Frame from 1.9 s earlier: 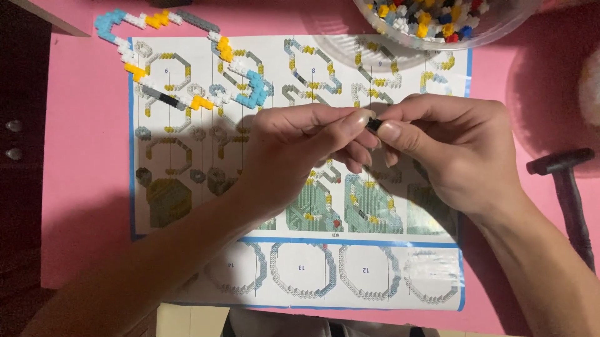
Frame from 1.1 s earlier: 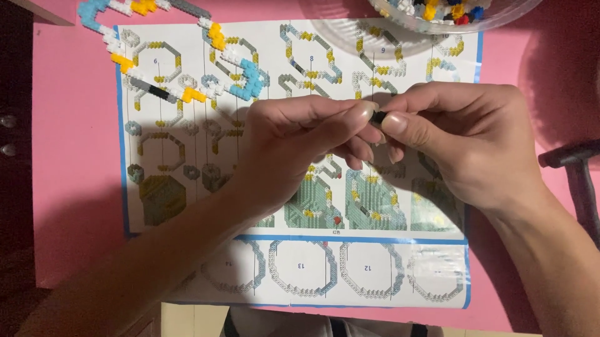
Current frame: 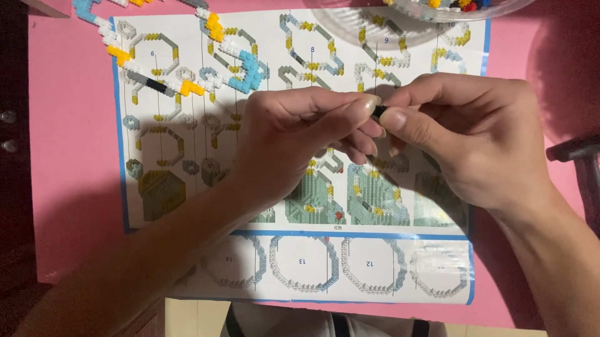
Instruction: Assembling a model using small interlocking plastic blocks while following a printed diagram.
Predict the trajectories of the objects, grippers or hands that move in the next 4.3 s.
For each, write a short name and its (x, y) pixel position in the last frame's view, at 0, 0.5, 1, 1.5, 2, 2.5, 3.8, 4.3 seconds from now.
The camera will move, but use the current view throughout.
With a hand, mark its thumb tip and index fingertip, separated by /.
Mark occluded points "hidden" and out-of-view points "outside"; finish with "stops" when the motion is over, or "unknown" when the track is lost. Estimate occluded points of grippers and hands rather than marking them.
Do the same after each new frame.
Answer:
black block piece: (379, 111) (381, 109) (381, 109) (388, 109) (386, 106) (383, 103) (368, 75) (370, 68)
left hand: (360, 114)/(376, 114) (363, 118)/(380, 112) (358, 107)/(379, 96) (370, 115)/(383, 98) (373, 106)/(381, 97) (372, 119)/(380, 109) (348, 78)/(368, 101) (350, 73)/(353, 120)
right hand: (384, 118)/(384, 119) (385, 114)/(386, 117) (391, 118)/(399, 105) (383, 127)/(399, 97) (385, 123)/(393, 97) (396, 123)/(399, 99) outside outside

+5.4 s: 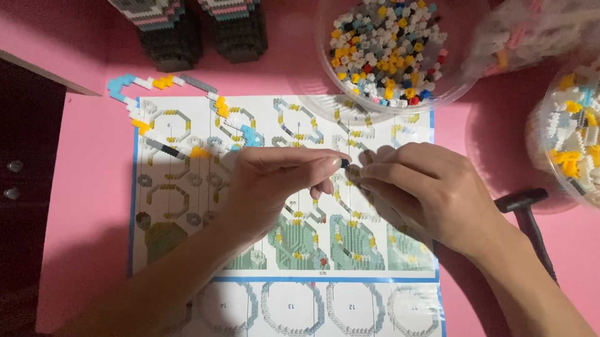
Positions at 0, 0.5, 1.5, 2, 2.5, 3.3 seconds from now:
small grey block: (354, 171) (357, 172) (363, 167) stops
right hand: (364, 187)/(363, 174) (362, 187)/(362, 174) (390, 158)/(397, 149) (409, 70)/(432, 84) (408, 70)/(439, 77) (403, 197)/(400, 177)

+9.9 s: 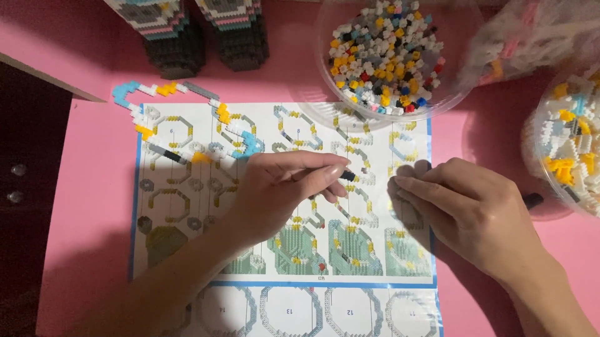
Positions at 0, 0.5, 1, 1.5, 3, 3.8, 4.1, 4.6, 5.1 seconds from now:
black block piece: (348, 175) (357, 196) (345, 179) (349, 177) (354, 180) (363, 189) stops
small grey block: hidden hidden hidden hidden (387, 190) (373, 190) stops
left hand: (335, 174)/(348, 166) (346, 193)/(346, 189) (334, 173)/(349, 167) (335, 177)/(348, 172) (337, 181)/(347, 172) (343, 196)/(351, 184) stops
right hand: (404, 196)/(400, 180) (403, 196)/(397, 184) (397, 200)/(402, 188) (393, 198)/(401, 191) (388, 203)/(390, 193) (383, 197)/(375, 198) (383, 197)/(373, 196) (382, 196)/(372, 202) (382, 195)/(371, 201)

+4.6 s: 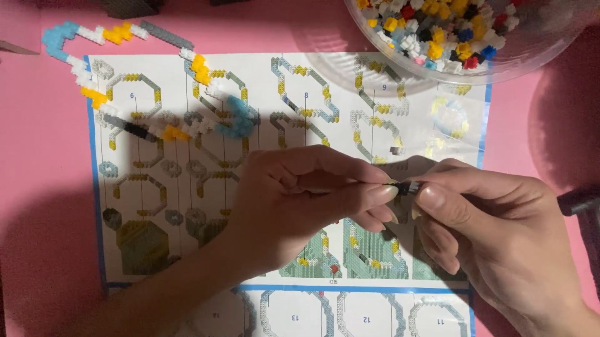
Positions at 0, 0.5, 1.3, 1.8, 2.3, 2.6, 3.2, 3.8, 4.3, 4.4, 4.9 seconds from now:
black block piece: (401, 188) (400, 189) (398, 191) (396, 189) (396, 191) (392, 196) stops
small grey block: (413, 187) (414, 188) (410, 191) (409, 185) (409, 185) (410, 190) (403, 196) (406, 195) stops
left hand: (376, 198)/(386, 181) (373, 199)/(385, 182) (372, 202)/(380, 185) (370, 203)/(377, 186) (370, 208)/(379, 185) (380, 224)/(381, 179) (369, 205)/(385, 180) (369, 201)/(381, 180) (373, 200)/(381, 183) stops
right hand: (423, 192)/(410, 200) (423, 191)/(408, 199) (417, 201)/(410, 185) (414, 200)/(413, 193) (411, 199)/(413, 192) (409, 203)/(415, 193) (408, 208)/(404, 198) (415, 199)/(403, 198) (420, 196)/(410, 204) (420, 197)/(409, 201) (420, 199)/(409, 193)

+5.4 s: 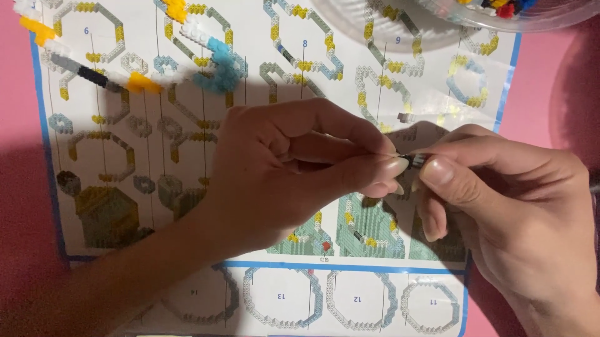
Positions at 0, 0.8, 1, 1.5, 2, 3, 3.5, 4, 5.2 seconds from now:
black block piece: (407, 161) (405, 159) (404, 159) (403, 160) (402, 160) (401, 165) (399, 165) (395, 165) (396, 156)
small grey block: (419, 160) (420, 160) (419, 159) (418, 160) (419, 160) (412, 164) (412, 164) (408, 162) (452, 153)
left hand: (385, 164)/(387, 149) (386, 166)/(384, 152) (385, 165)/(383, 151) (385, 166)/(384, 153) (385, 168)/(383, 154) (385, 180)/(387, 150) (375, 175)/(384, 151) (379, 174)/(378, 160) (389, 165)/(408, 143)
right hand: (430, 166)/(419, 167) (431, 164)/(421, 160) (431, 164)/(420, 155) (428, 164)/(417, 155) (429, 165)/(420, 155) (414, 174)/(421, 165) (411, 174)/(418, 166) (412, 169)/(417, 168) (452, 169)/(455, 160)

